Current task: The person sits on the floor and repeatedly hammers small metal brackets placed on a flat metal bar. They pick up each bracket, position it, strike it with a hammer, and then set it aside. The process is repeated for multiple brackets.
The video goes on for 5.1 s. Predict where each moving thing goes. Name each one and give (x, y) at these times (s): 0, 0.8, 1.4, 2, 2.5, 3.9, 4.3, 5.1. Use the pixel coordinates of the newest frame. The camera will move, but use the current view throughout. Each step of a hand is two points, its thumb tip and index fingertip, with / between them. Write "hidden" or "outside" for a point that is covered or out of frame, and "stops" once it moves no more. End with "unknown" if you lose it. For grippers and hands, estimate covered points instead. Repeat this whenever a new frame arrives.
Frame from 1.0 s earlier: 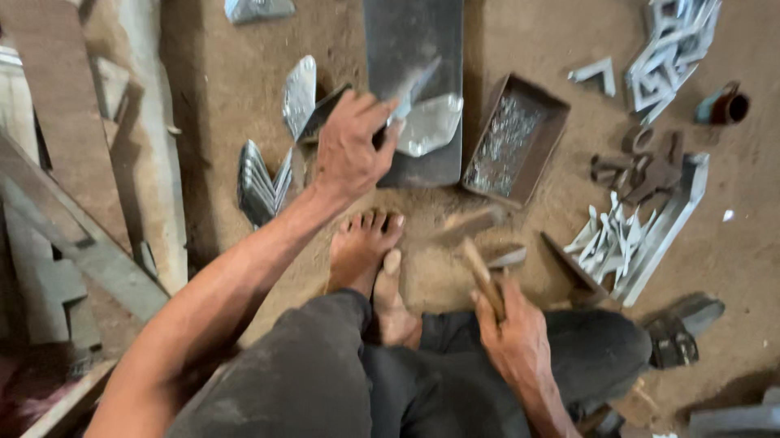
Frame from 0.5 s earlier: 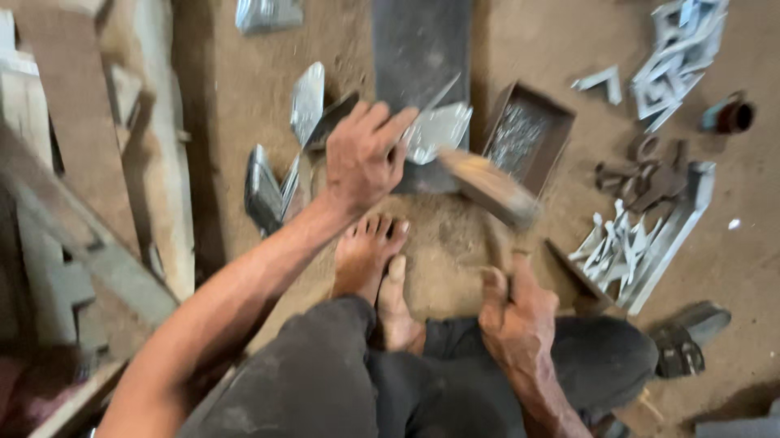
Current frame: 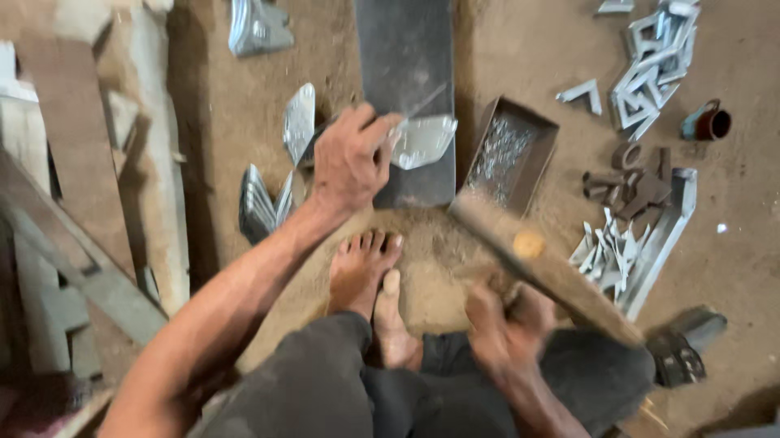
wooden-handled hammer: (524, 268) (446, 273) (446, 273) (461, 222) (462, 219) (432, 267) (453, 273) (424, 266)
folded metal corner bracket: (418, 134) (374, 137) (371, 133) (377, 141) (379, 138) (373, 130) (386, 143) (366, 128)
left hand: (390, 137)/(398, 120) (370, 151)/(366, 151) (368, 144)/(370, 139) (373, 147)/(368, 144) (373, 148)/(370, 142) (358, 141)/(355, 142) (371, 155)/(366, 156) (356, 137)/(352, 139)
right hand: (479, 277)/(492, 274) (474, 261)/(475, 259) (448, 254)/(471, 230) (469, 281)/(478, 277) (474, 274)/(482, 271) (408, 191)/(418, 184) (449, 283)/(466, 261) (399, 168)/(405, 162)

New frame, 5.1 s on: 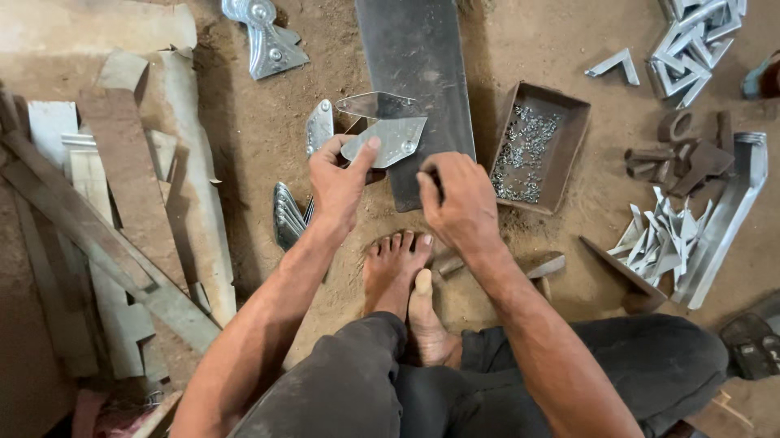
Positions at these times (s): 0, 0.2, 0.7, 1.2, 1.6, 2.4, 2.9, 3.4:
wooden-handled hammer: (451, 263) (451, 263) (487, 271) (483, 216) (513, 245) (505, 253) (496, 254) (485, 278)
folded metal corner bracket: (384, 130) (388, 130) (404, 148) (406, 152) (408, 153) (408, 150) (408, 151) (322, 244)
left hand: (375, 140)/(371, 143) (379, 139)/(376, 143) (392, 160)/(388, 164) (394, 162)/(385, 163) (396, 159)/(383, 162) (395, 155)/(384, 159) (398, 161)/(382, 151) (324, 228)/(311, 219)
right hand: (418, 167)/(424, 159) (426, 178)/(426, 168) (482, 282)/(502, 261) (501, 286)/(516, 282) (503, 273)/(507, 276) (502, 276)/(522, 270) (507, 290)/(524, 290) (493, 300)/(505, 290)

